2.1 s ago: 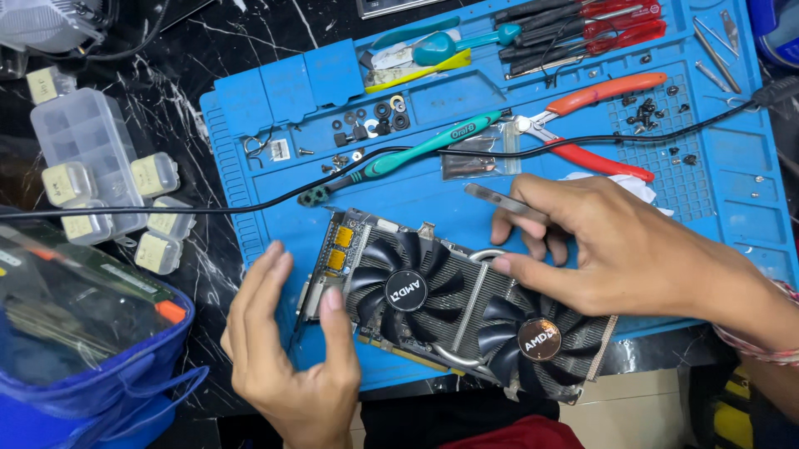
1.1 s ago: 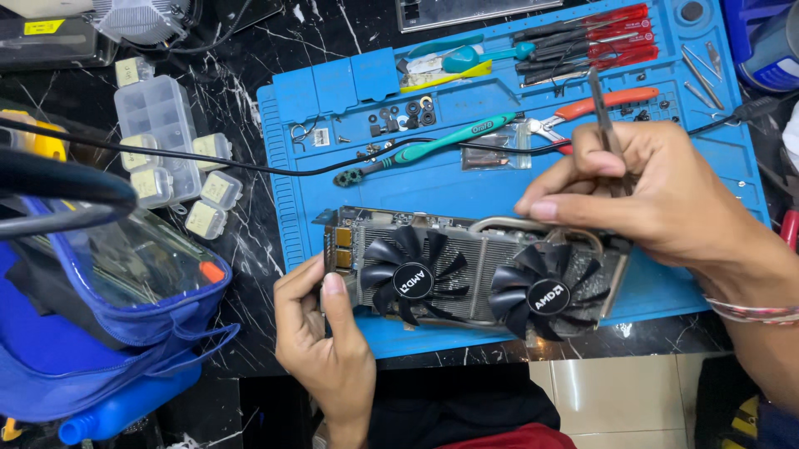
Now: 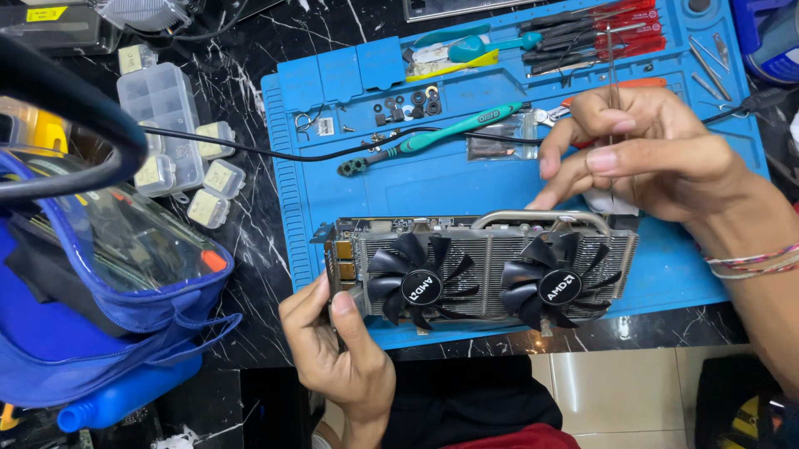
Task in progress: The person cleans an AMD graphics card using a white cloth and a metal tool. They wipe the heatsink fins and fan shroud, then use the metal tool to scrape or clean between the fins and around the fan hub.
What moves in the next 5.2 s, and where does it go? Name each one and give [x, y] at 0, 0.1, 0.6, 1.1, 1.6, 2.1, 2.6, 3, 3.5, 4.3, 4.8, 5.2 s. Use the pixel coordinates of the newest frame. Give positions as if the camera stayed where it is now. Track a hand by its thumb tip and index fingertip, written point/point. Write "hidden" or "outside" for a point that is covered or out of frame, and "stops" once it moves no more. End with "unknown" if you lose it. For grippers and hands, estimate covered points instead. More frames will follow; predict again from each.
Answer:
AMD dual-fan graphics card: [482, 272] [483, 272] [485, 273] [489, 265] [491, 263] [483, 263] [463, 270] [467, 266] [468, 266] [451, 260] [457, 263] [459, 261]
metal tweezers: [614, 97] [606, 99] [576, 125] [582, 117] [583, 116] [530, 149] [406, 183] [408, 180] [405, 165] [391, 193] [402, 241] [407, 217]
left hand: [336, 300]/[327, 281] [337, 300]/[328, 281] [340, 300]/[330, 281] [374, 305]/[330, 276] [427, 313]/[328, 277] [429, 304]/[339, 269] [398, 299]/[338, 264] [350, 294]/[342, 269] [350, 290]/[348, 272] [383, 297]/[381, 280] [379, 279]/[377, 269] [379, 284]/[376, 264]
right hand: [594, 165]/[629, 139] [573, 176]/[619, 142] [554, 203]/[598, 160] [558, 195]/[597, 157] [561, 187]/[601, 159] [513, 202]/[578, 185] [422, 267]/[452, 211] [437, 262]/[453, 208] [415, 220]/[452, 194] [379, 224]/[361, 217] [390, 258]/[372, 260] [390, 242]/[380, 248]

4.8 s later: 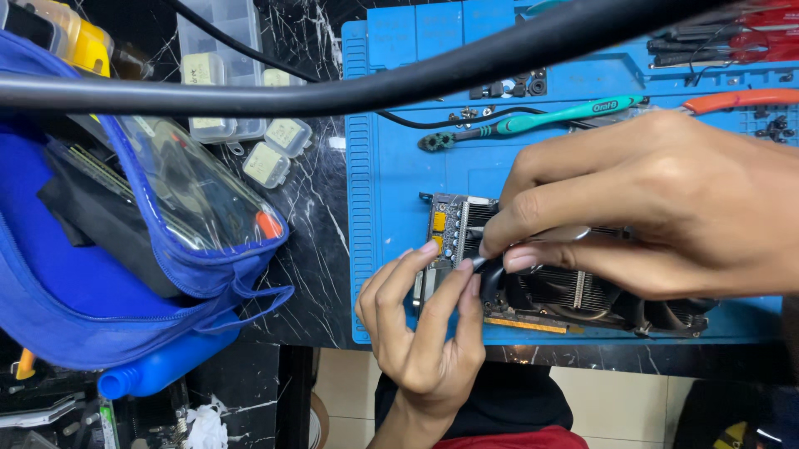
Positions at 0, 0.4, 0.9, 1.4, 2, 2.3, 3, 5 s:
metal tweezers: [537, 241] [554, 214] [547, 234] [545, 246] [566, 272] [570, 274] [582, 278] hidden
left hand: [468, 274]/[467, 263] [471, 281]/[468, 257] [472, 282]/[468, 256] [474, 283]/[472, 257] [478, 285]/[473, 260] [480, 286]/[475, 260] [478, 285]/[473, 260] [521, 348]/[526, 331]
right hand: [523, 258]/[490, 257] [531, 241]/[508, 245] [533, 251]/[501, 259] [535, 259]/[507, 267] [574, 265]/[518, 274] [588, 255]/[515, 275] [560, 281]/[523, 280] unknown

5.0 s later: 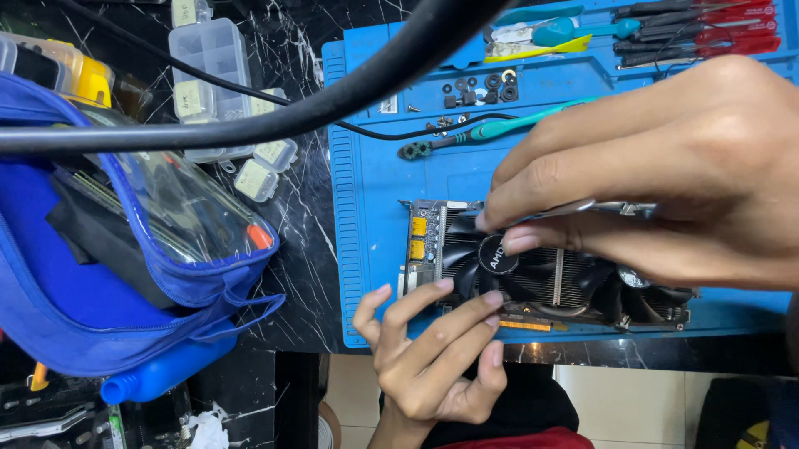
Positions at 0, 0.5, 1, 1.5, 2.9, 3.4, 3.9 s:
metal tweezers: hidden hidden hidden [500, 283] [513, 320] [518, 333] [520, 337]
left hand: [492, 343]/[501, 328] [450, 349]/[458, 329] [421, 308]/[417, 307] [421, 304]/[422, 302] stops

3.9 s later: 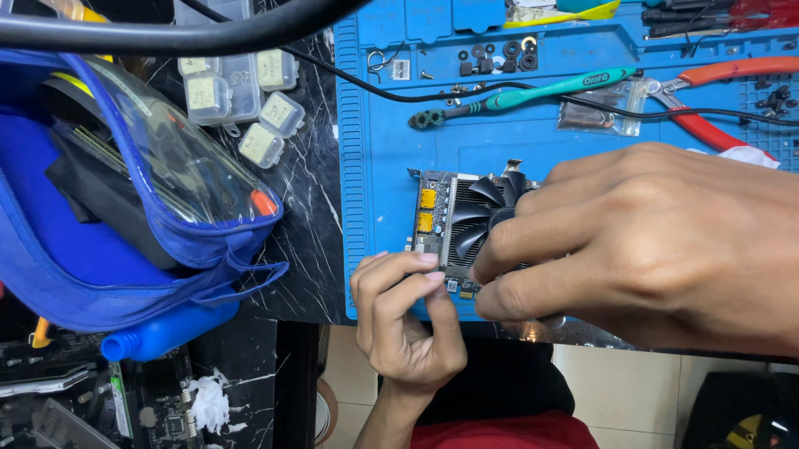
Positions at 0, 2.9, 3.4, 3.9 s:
metal tweezers: [537, 314] hidden hidden [548, 196]
left hand: [429, 282]/[435, 279] [432, 269]/[424, 254] [434, 266]/[431, 246] [429, 289]/[426, 263]

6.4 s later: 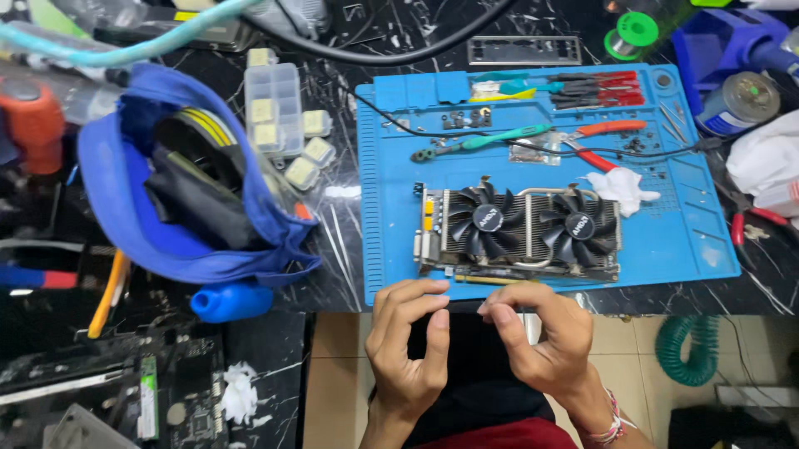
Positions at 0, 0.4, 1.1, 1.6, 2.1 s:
AMD dual-fan graphics card: [519, 233] [519, 233] [535, 234] [478, 250] [407, 312]
left hand: [439, 311]/[446, 303] [454, 248]/[428, 208] [443, 254]/[414, 200] [377, 313]/[332, 257] [316, 382]/[274, 342]
right hand: [500, 303]/[499, 298] [644, 240]/[659, 222] [627, 256]/[644, 220] [590, 248]/[593, 202] [499, 295]/[490, 253]

